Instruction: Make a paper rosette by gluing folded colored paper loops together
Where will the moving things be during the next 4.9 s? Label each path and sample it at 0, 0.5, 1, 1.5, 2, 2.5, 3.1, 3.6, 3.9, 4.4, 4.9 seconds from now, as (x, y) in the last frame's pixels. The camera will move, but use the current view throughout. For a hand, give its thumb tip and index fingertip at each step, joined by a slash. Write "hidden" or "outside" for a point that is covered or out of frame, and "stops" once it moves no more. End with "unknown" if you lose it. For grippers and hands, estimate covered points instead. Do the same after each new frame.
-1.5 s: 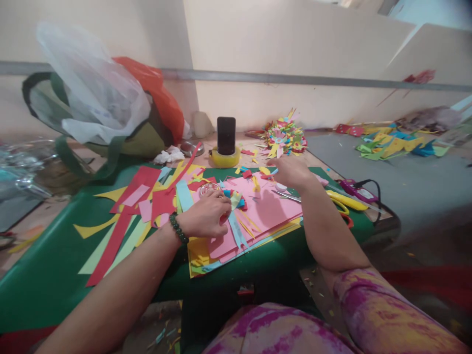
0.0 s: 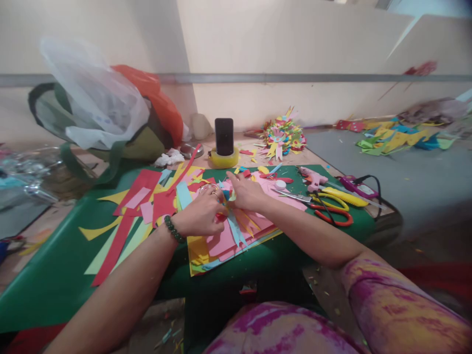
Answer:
left hand: (223, 221)/(227, 220) (222, 222)/(226, 221) (204, 185)/(211, 180) (148, 153)/(150, 164) (129, 151)/(148, 166) (165, 163)/(162, 162) (171, 167)/(166, 171) (149, 154)/(161, 172) (162, 161)/(166, 172) (175, 167)/(174, 175) (196, 175)/(190, 185)
right hand: (229, 202)/(227, 171) (233, 206)/(228, 172) (281, 141)/(276, 144) (295, 137)/(294, 141) (283, 145)/(281, 146) (277, 141)/(280, 148) (268, 145)/(272, 154) (275, 143)/(279, 137) (275, 144)/(279, 141) (266, 146)/(269, 154) (259, 151)/(262, 159)

